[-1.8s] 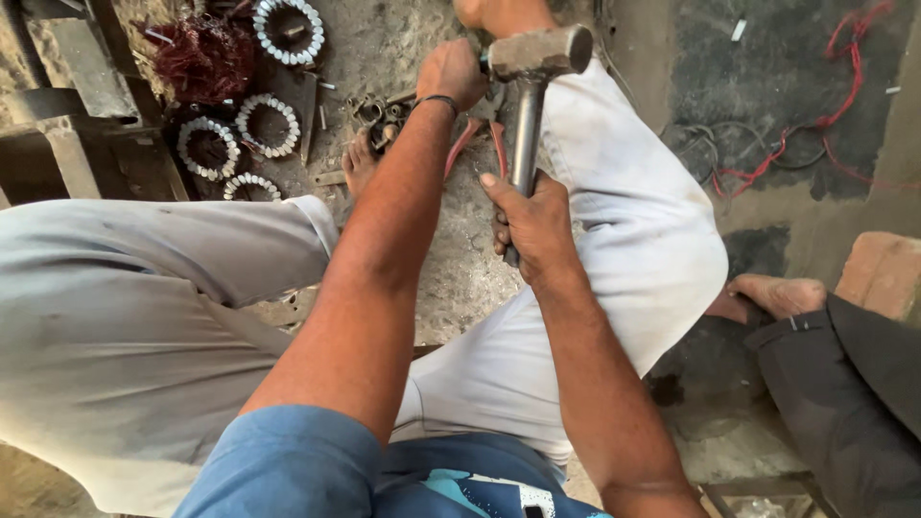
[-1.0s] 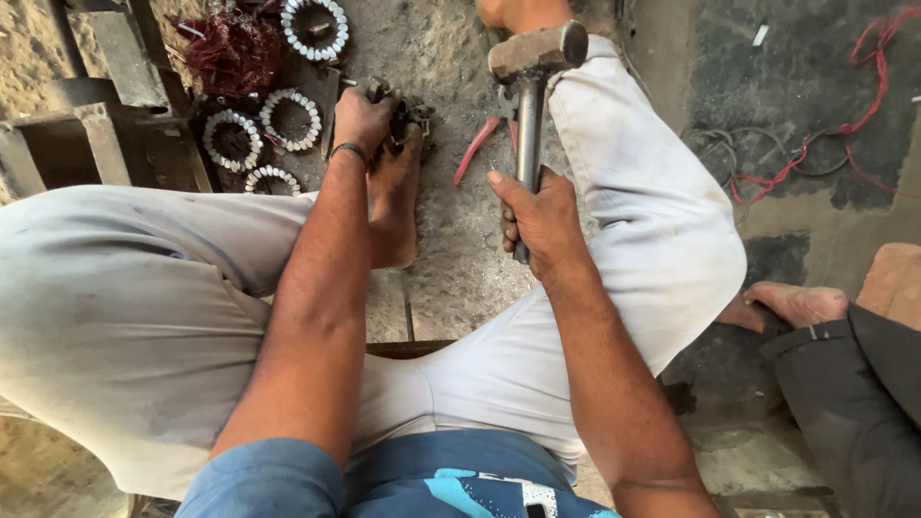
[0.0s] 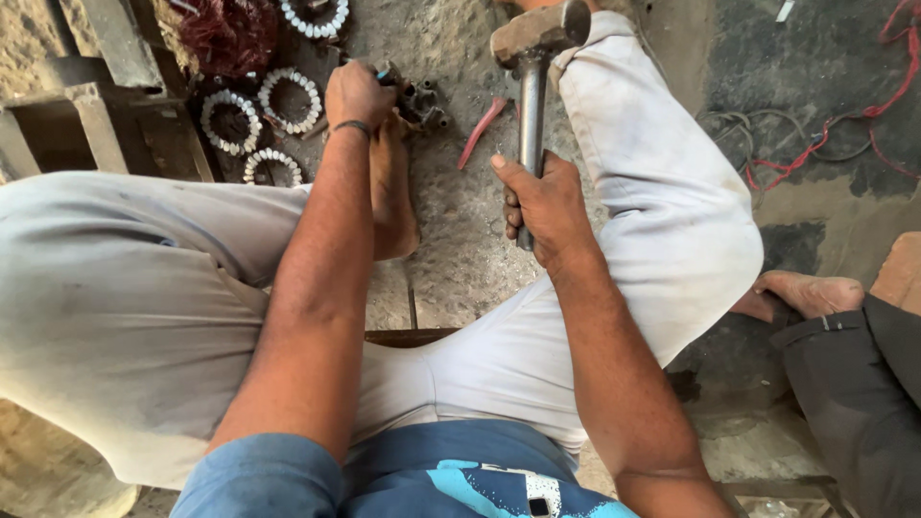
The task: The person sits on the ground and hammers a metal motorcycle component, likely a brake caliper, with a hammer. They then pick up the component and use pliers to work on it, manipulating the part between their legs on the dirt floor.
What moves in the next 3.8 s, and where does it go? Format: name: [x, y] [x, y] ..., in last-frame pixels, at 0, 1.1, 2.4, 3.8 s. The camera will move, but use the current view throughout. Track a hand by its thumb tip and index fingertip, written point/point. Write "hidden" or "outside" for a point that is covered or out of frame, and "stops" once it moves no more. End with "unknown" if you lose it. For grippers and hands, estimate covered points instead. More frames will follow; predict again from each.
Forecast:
steel-handled hammer: [532, 95] [510, 99] outside [472, 20]
blue metal punch: [384, 73] [411, 25] [427, 30] [421, 31]
left hand: [398, 82]/[381, 84] [448, 20]/[430, 30] [454, 19]/[442, 33] [451, 27]/[436, 38]
right hand: [496, 158]/[512, 175] [483, 165]/[501, 178] [488, 57]/[515, 44] [471, 83]/[491, 68]

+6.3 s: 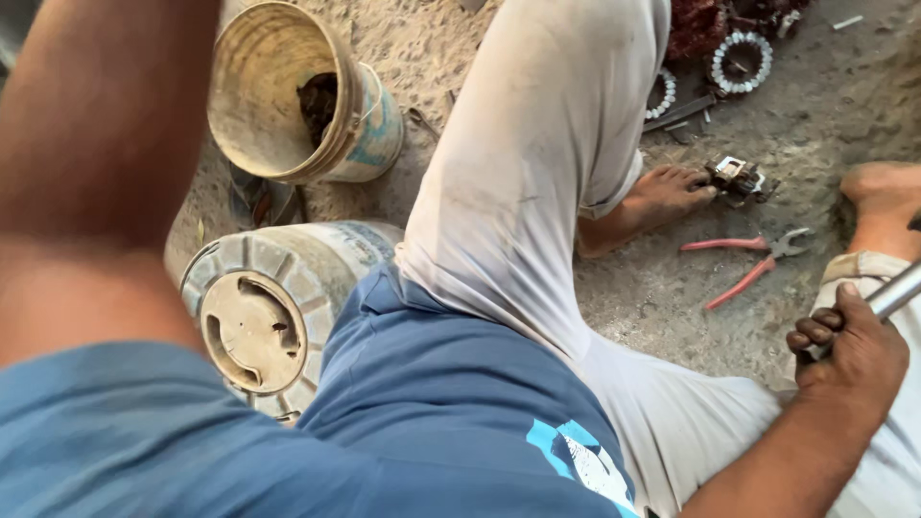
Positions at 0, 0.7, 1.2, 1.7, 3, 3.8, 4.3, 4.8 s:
steel-handled hammer: [895, 292] [867, 282] [831, 254] [826, 256] [823, 254] [817, 254] [820, 255] [892, 264]
flat dark steel chisel: [679, 112] [679, 112] [679, 112] [679, 112] hidden [702, 106] [733, 143] [771, 187]
dark grey brake caliper: [738, 178] [738, 178] [738, 178] [769, 188] [747, 178] [722, 188] stops
right hand: [847, 288]/[848, 305] [791, 307]/[799, 329] [771, 272]/[768, 291] [769, 270]/[764, 290] [767, 269]/[761, 286] [764, 269]/[757, 286] [765, 269]/[758, 286] [820, 276]/[808, 292]

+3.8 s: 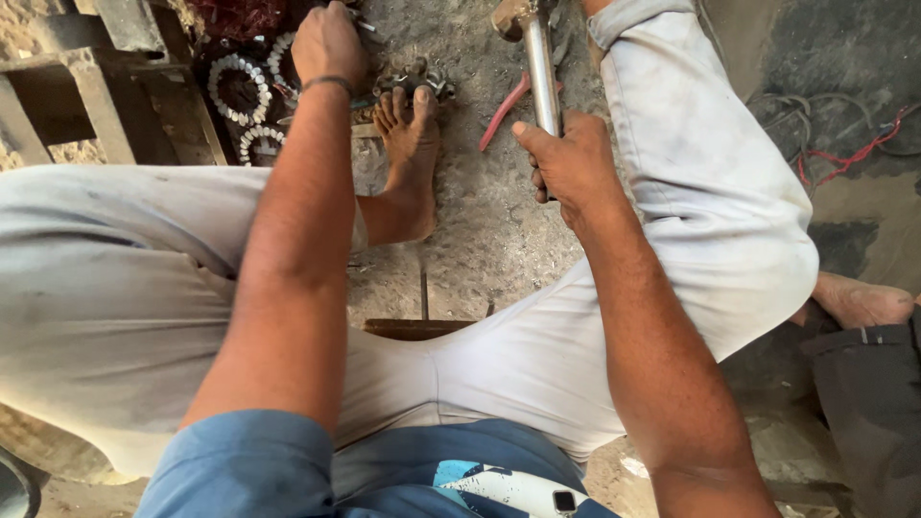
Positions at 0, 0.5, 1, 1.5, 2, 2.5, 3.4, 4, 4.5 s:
steel-handled hammer: [540, 69] [545, 65] [581, 37] [528, 66] [484, 96] [824, 99] [519, 115] [518, 104] [519, 94]
flat dark steel chisel: [350, 17] [398, 30] [454, 45] [449, 48] [442, 47] [450, 58] outside outside outside
right hand: [517, 128]/[530, 142] [521, 122]/[534, 137] [546, 107]/[556, 123] [514, 148]/[534, 149] [498, 156]/[507, 173] [577, 155]/[577, 181] [502, 140]/[509, 159] [511, 131]/[516, 148] [512, 117]/[518, 137]

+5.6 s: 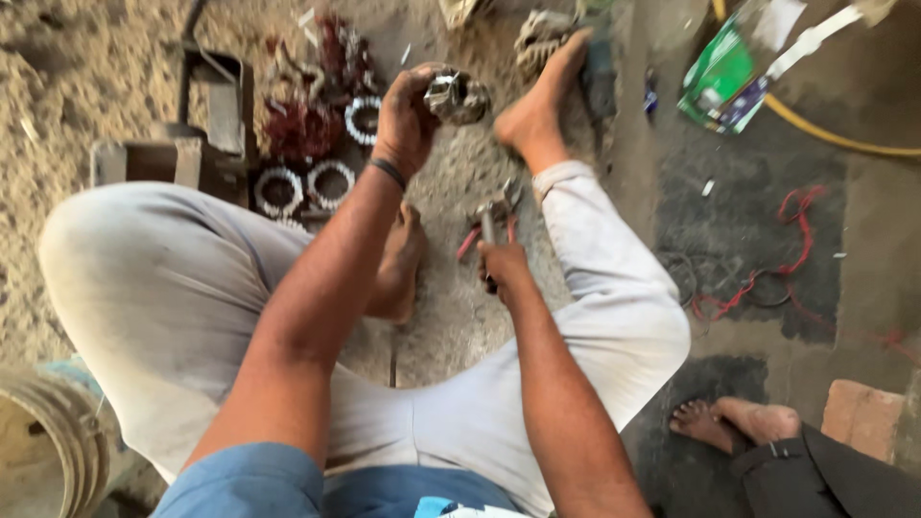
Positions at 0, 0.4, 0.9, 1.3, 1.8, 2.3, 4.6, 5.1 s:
steel-handled hammer: [489, 230] [490, 227] [491, 214] [489, 217] [491, 219] [493, 221] [480, 333] [480, 333]
dark grey brake caliper: [455, 98] [442, 86] outside hidden hidden hidden hidden hidden
left hand: [419, 69]/[449, 67] [411, 28]/[478, 30] outside unknown
right hand: [478, 243]/[482, 258] [480, 237]/[482, 252] [481, 225]/[484, 237] [479, 228]/[483, 240] [482, 233]/[488, 243] [479, 244]/[489, 253] [484, 266]/[502, 249] unknown

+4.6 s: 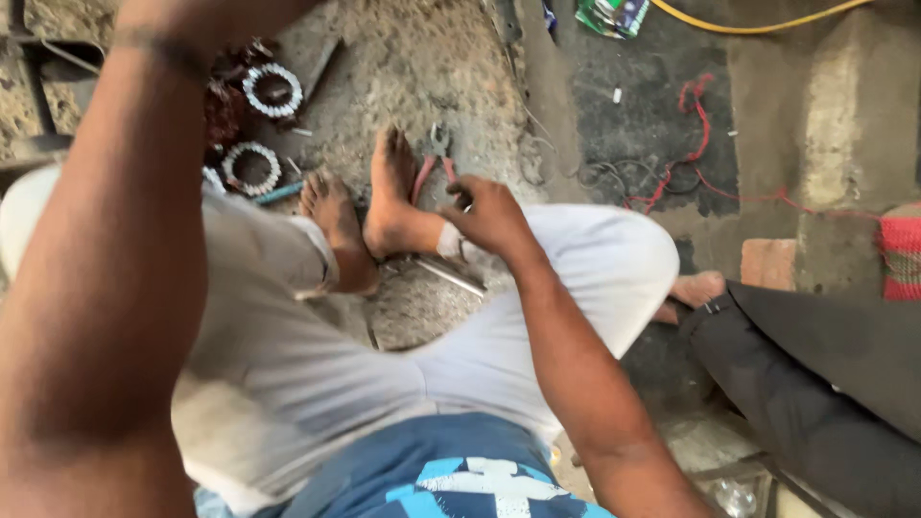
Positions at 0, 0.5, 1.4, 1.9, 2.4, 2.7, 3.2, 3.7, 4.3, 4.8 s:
beige ribbed brake caliper: hidden hidden [428, 74] [458, 143] [464, 165] [470, 149] [464, 152] [450, 130] [430, 125] [407, 141]

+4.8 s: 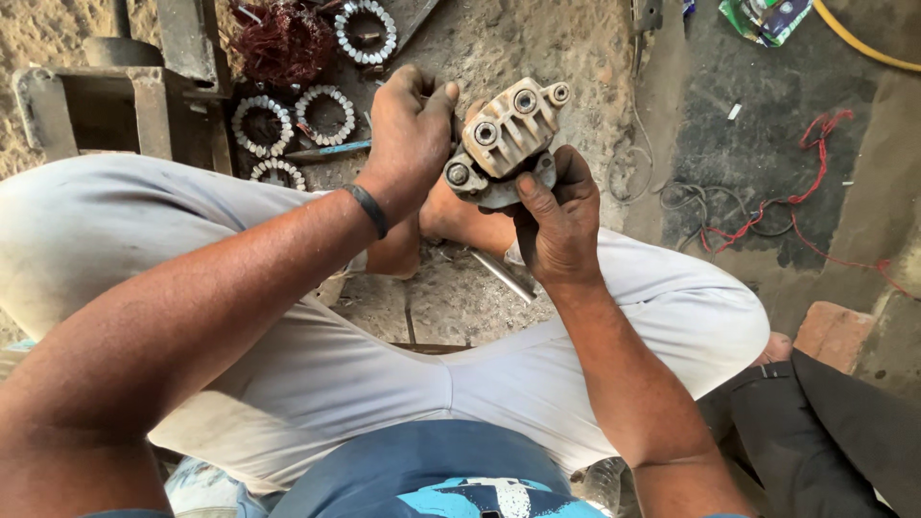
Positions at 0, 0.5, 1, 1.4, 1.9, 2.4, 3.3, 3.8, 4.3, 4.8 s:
beige ribbed brake caliper: [508, 138] [507, 130] [525, 133] [513, 134] [491, 138] [497, 147] [495, 152] [487, 100] [457, 57] outside
red-handled pliers: [518, 161] [518, 161] [518, 161] [518, 161] [518, 161] [518, 161] [518, 161] [518, 161] [507, 146] [554, 108]
left hand: [452, 84]/[445, 100] [441, 37]/[433, 44] [496, 76]/[501, 102] [492, 87]/[505, 126] [460, 85]/[499, 114] [461, 93]/[516, 129] [486, 110]/[507, 133] [473, 64]/[494, 72] [428, 8]/[469, 33] outside
right hand: [524, 181]/[540, 183] [516, 177]/[531, 176] [542, 174]/[554, 174] [553, 166]/[558, 169] [564, 181]/[556, 180] [566, 178]/[561, 140] [531, 195]/[542, 190] [519, 167]/[543, 164] [506, 159]/[514, 165] [559, 84]/[546, 70]

